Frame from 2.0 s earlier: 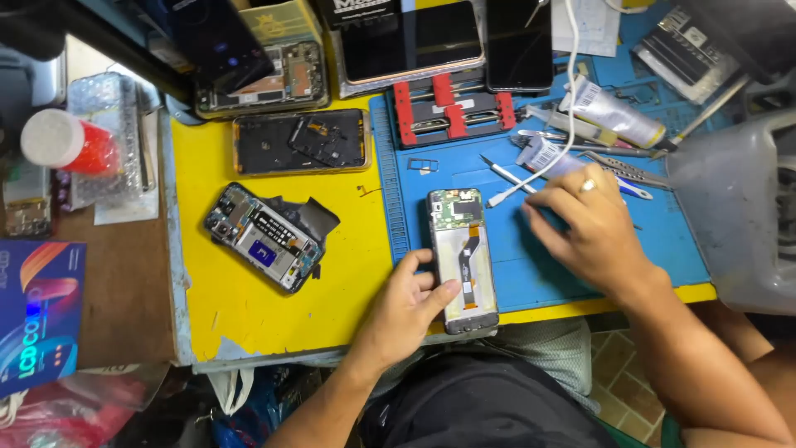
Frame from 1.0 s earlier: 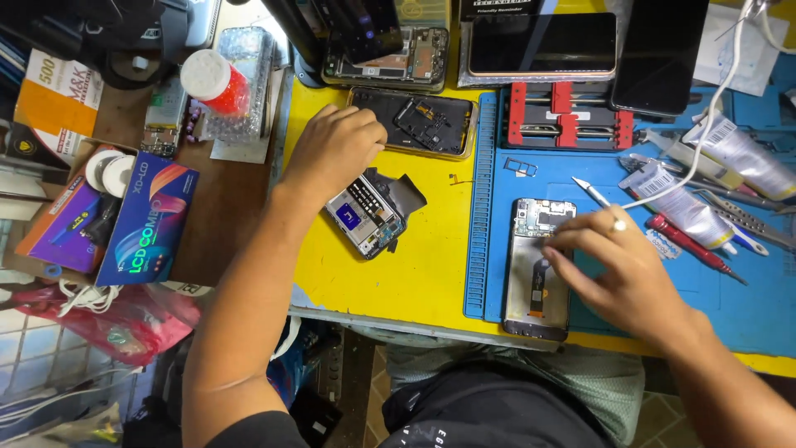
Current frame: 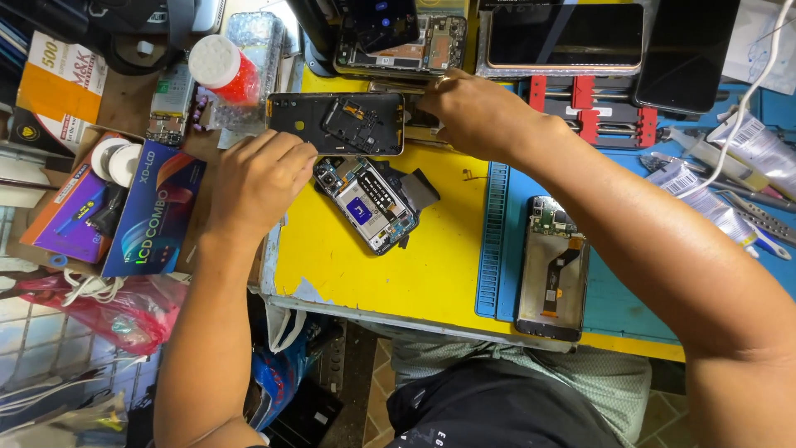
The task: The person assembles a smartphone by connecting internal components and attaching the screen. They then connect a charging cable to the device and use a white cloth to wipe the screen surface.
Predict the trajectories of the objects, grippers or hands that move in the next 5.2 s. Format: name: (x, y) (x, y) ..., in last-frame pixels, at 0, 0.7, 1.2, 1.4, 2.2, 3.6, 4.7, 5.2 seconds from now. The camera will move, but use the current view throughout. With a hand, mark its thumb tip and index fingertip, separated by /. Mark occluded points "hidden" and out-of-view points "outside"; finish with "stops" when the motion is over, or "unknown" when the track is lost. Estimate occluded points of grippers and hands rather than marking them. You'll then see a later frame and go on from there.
black phone back cover with plastic insert: (336, 123) (330, 122) (328, 117) (326, 116) (308, 126) (430, 120) stops
gray Infinix battery: hidden hidden hidden hidden (405, 122) (711, 104) outside outside
black battery with gold print: (420, 109) (413, 111) (442, 86) (455, 76) (514, 25) stops
white charging cable: (743, 112) (743, 112) (743, 112) (743, 112) (743, 112) (743, 112) (743, 112) outside
silver craft knife: (639, 208) (639, 208) (639, 208) (639, 208) (639, 208) (639, 208) (686, 237) (715, 172)
left hand: (306, 153)/(310, 155) (300, 153)/(305, 156) (298, 151)/(304, 151) (299, 150)/(303, 150) (281, 157)/(286, 161) (389, 139)/(390, 149) (640, 205)/(629, 214) (723, 149)/(726, 141)
right hand: (439, 138)/(423, 109) (436, 135)/(420, 89) (453, 99)/(433, 84) (457, 81)/(444, 72) (457, 127)/(394, 131) (705, 133)/(713, 120) outside outside

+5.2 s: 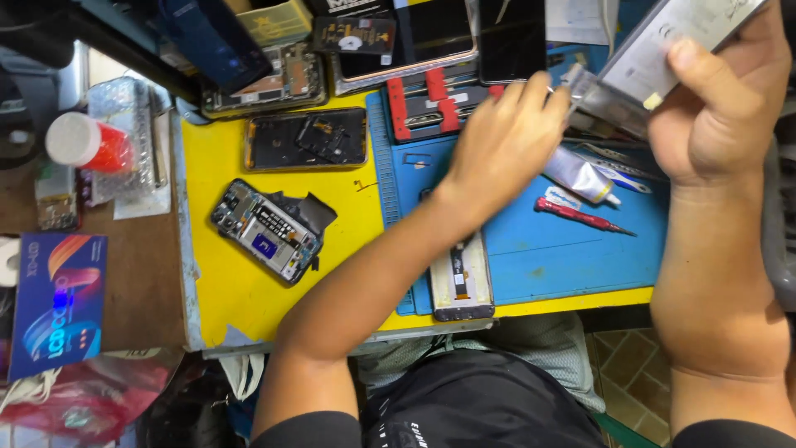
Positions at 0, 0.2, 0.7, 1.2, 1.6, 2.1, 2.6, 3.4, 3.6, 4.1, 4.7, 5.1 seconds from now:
black smartphone with exposed green circuit board: (459, 261) (459, 261) (459, 261) (459, 261) (459, 261) (459, 261) (464, 249) (439, 130) (447, 136) (451, 141) (452, 148) (451, 154)
gray Infinix battery: (678, 44) (626, 58) (579, 253) (629, 224) (683, 219) (665, 219) (526, 198) (455, 154) (454, 164) (455, 171) (456, 176) (450, 179)
red precision screwdriver: (582, 218) (582, 218) (582, 218) (582, 218) (591, 248) (596, 85) stops
white charging cable: (603, 31) (556, 83) stops
silver craft knife: (563, 129) (568, 103) stops
left hand: (553, 111)/(552, 104) (490, 220)/(432, 155) (493, 253)/(430, 177) (514, 254)/(496, 193) (567, 233)/(562, 245) (543, 146)/(527, 101) (488, 262)/(424, 184) (409, 161)/(428, 148) (417, 168)/(435, 161) (428, 178)/(442, 157) (426, 179)/(442, 155) (432, 192)/(439, 166)
right hand: (679, 49)/(719, 2) (621, 78)/(634, 18) (593, 263)/(569, 233) (633, 233)/(636, 196) (682, 231)/(717, 185) (662, 230)/(692, 192) (539, 200)/(543, 169) (474, 152)/(474, 123) (476, 164)/(476, 134) (478, 175)/(484, 142) (478, 180)/(494, 143) (473, 193)/(503, 157)

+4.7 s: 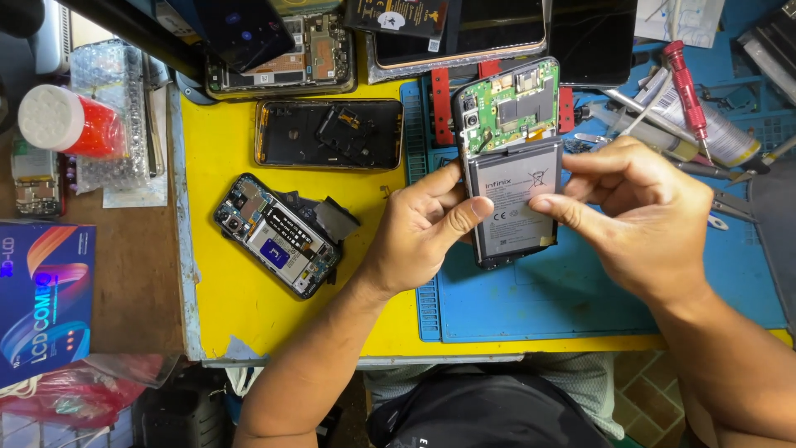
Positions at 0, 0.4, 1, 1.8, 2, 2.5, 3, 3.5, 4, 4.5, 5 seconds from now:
black smartphone with exposed green circuit board: (510, 162) (510, 171) (535, 207) (523, 204) (528, 205) (528, 206) (532, 210) (524, 219) (527, 212) (536, 211) (538, 212)
gray Infinix battery: (517, 202) (515, 209) (526, 235) (516, 234) (522, 233) (520, 233) (524, 236) (523, 244) (525, 242) hidden hidden
left hand: (485, 207)/(502, 175) (492, 224)/(501, 191) (513, 245)/(514, 212) (508, 241)/(509, 215) (509, 241)/(511, 219) (506, 238)/(503, 218) (513, 241)/(510, 223) (509, 233)/(511, 216) (506, 230)/(505, 221) (510, 240)/(515, 215) (504, 237)/(513, 214)
right hand: (541, 206)/(567, 164) (535, 224)/(580, 185) (567, 196)/(570, 189) (551, 196)/(554, 189) (556, 207)/(567, 164) (556, 210)/(537, 188) (560, 214)/(539, 184) (553, 217)/(534, 190) (552, 217)/(536, 194) (530, 231)/(536, 208) (530, 235)/(539, 210)

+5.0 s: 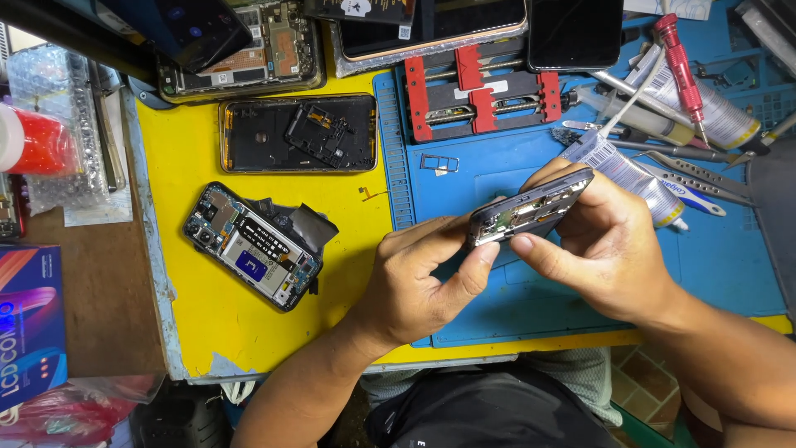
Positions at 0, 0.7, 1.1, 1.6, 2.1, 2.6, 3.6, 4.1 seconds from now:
black smartphone with exposed green circuit board: (525, 214) (528, 217) (535, 219) (538, 220) (533, 219) (517, 210) (477, 229) (469, 230)
left hand: (488, 247)/(497, 221) (496, 245)/(495, 236) (500, 247)/(502, 241) (501, 248)/(509, 239) (502, 245)/(505, 241) (451, 219)/(417, 258) (499, 224)/(485, 233) (500, 231)/(486, 229)
right hand: (517, 240)/(526, 212) (517, 238)/(528, 212) (521, 237)/(532, 216) (519, 239)/(536, 222) (519, 231)/(529, 211) (533, 228)/(496, 189) (511, 263)/(512, 262) (511, 269)/(516, 263)

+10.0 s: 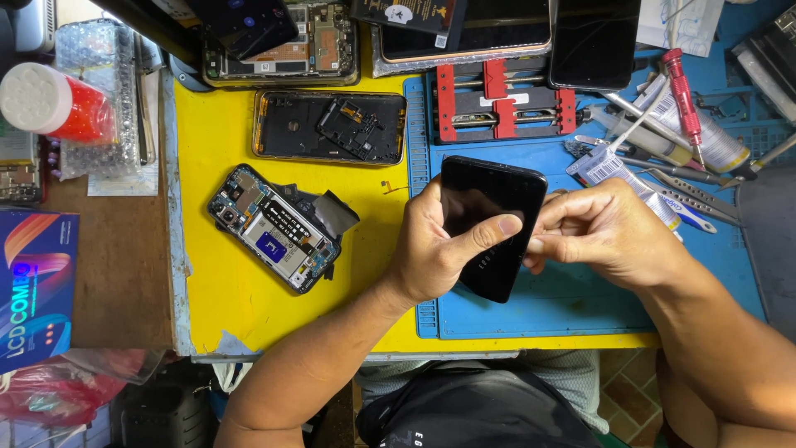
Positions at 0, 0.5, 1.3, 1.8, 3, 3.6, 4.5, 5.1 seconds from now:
black smartphone with exposed green circuit board: (490, 227) (489, 226) (479, 216) (501, 166) (449, 145) (444, 147) (425, 143) (452, 134)
white charging cable: (643, 115) (643, 115) (643, 115) (643, 115) (682, 54) (727, 114) (725, 114) (702, 91)
left hand: (513, 223)/(497, 196) (513, 222)/(498, 197) (506, 207)/(490, 177) (520, 237)/(515, 214) (466, 177)/(487, 162) (466, 174)/(478, 158) (481, 180)/(473, 148) (509, 195)/(511, 170)
right hand: (530, 249)/(527, 248) (529, 246)/(529, 247) (525, 234)/(519, 228) (551, 216)/(556, 186) (674, 109)/(674, 97) (546, 225)/(553, 208) (536, 213)/(545, 201) (536, 197)/(547, 195)

